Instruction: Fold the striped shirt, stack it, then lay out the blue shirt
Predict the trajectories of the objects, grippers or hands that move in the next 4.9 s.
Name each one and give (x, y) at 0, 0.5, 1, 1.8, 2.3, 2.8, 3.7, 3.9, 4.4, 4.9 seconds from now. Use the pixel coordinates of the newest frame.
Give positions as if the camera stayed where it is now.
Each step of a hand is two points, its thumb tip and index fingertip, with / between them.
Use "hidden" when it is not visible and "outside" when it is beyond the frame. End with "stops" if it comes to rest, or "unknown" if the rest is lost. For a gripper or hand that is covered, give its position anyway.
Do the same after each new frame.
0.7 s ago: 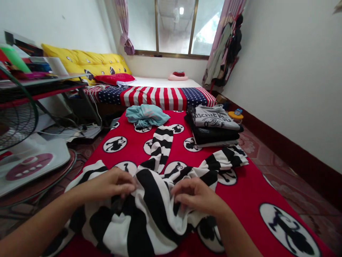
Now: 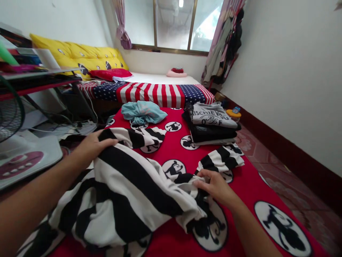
black and white striped shirt: (131, 191) (148, 195) (151, 198) (155, 172) (152, 176) (153, 177) (143, 173) (131, 174) (187, 163) (188, 163)
right hand: (195, 178)/(198, 180) (219, 169)/(221, 168) (208, 185)/(205, 179) (171, 171)/(167, 164) (172, 170)/(168, 165) (172, 171)/(168, 165) outside/(108, 242) (142, 213)/(141, 209) (233, 174)/(224, 167) (247, 195)/(247, 179)

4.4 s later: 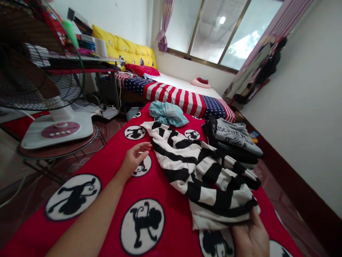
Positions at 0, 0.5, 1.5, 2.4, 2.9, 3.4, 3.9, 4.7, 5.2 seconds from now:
black and white striped shirt: (202, 175) (208, 176) (182, 178) (177, 173) (180, 172) (170, 170) (168, 154) (171, 158) (172, 163)
left hand: (149, 152)/(149, 144) (183, 200)/(196, 175) (122, 209)/(130, 204) (124, 194)/(137, 173) (135, 183)/(143, 175) (135, 134)/(133, 126) (163, 180)/(166, 165) (150, 177)/(159, 176) (137, 170)/(144, 167)
right hand: (251, 202)/(241, 192) (269, 229)/(268, 213) (254, 205)/(254, 202) (201, 227)/(196, 185) (207, 209)/(196, 199) (227, 161)/(219, 153) (204, 174)/(208, 164) (235, 179)/(235, 176) (202, 158)/(199, 155)

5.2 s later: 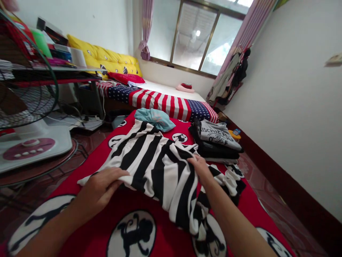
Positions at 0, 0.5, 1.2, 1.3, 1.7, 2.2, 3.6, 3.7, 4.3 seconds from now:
black and white striped shirt: (159, 168) (158, 185) (156, 186) (157, 187) (157, 186) (152, 187) (164, 176) (162, 176) (159, 174)
left hand: (122, 180)/(130, 177) (138, 186)/(142, 185) (153, 173)/(153, 160) (153, 172)/(153, 160) (152, 169)/(153, 161) (144, 159)/(147, 161) (157, 135)/(155, 124) (159, 146)/(158, 135) (124, 154)/(122, 145)
right hand: (188, 159)/(185, 157) (203, 168)/(203, 164) (211, 188)/(214, 194) (214, 190)/(218, 196) (195, 158)/(192, 153) (188, 197)/(185, 194) (185, 147)/(180, 135) (176, 155)/(174, 145) (183, 152)/(187, 146)

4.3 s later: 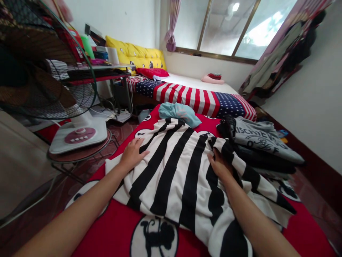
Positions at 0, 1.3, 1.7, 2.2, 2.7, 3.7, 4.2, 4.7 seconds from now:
black and white striped shirt: (182, 175) (186, 175) (186, 179) (185, 178) (189, 182) (176, 166) (175, 166) (178, 170)
left hand: (148, 149)/(147, 140) (148, 182)/(150, 178) (149, 180)/(151, 177) (148, 179)/(150, 176) (147, 180)/(150, 177) (152, 194)/(155, 190) (171, 208)/(178, 201) (188, 209)/(186, 202)
right hand: (210, 154)/(215, 148) outside/(233, 252) outside outside/(264, 238) outside (268, 210)/(274, 202) (307, 192)/(317, 186) unknown

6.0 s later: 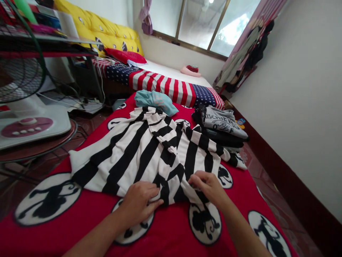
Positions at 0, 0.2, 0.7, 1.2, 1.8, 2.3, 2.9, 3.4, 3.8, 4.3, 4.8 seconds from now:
black and white striped shirt: (155, 157) (156, 158) (155, 158) (159, 156) (163, 155) (163, 159) (171, 153) (183, 153) (180, 152) (176, 149) (174, 149)
left hand: (160, 199)/(153, 202) (161, 198)/(154, 201) (161, 198)/(158, 198) (117, 187)/(134, 172) (87, 181)/(103, 168) (80, 179)/(99, 165) (84, 144)/(92, 142) (126, 130)/(126, 129) (126, 129)/(128, 126) (161, 153)/(162, 154) (146, 156)/(147, 149)
right hand: (189, 175)/(189, 183) (177, 145)/(180, 139) (193, 134)/(196, 127) (242, 188)/(250, 186) (190, 197)/(196, 189) (214, 218)/(214, 223) (221, 182)/(219, 187) (202, 169)/(206, 172) (203, 167)/(206, 171) (215, 160)/(214, 165) (218, 167)/(219, 171)

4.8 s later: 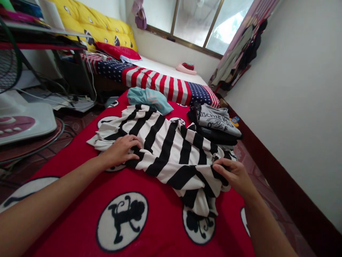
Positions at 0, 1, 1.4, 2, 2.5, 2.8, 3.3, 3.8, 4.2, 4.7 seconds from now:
black and white striped shirt: (168, 148) (171, 151) (164, 144) (161, 142) stops
left hand: (140, 156)/(141, 149) (129, 139)/(127, 139) (141, 134)/(140, 136) (198, 193)/(210, 183) (184, 187)/(191, 180) (174, 175)/(178, 161) (175, 175)/(178, 162) (175, 176)/(179, 162) (175, 176)/(179, 163) (175, 177)/(180, 169)
right hand: (213, 166)/(213, 170) (224, 169)/(219, 166) (198, 149)/(200, 147) (197, 149)/(199, 150) (197, 147)/(199, 148) (207, 158)/(208, 155) (192, 175)/(193, 174) (209, 172)/(207, 171) (212, 192)/(210, 187) (213, 166)/(210, 173)

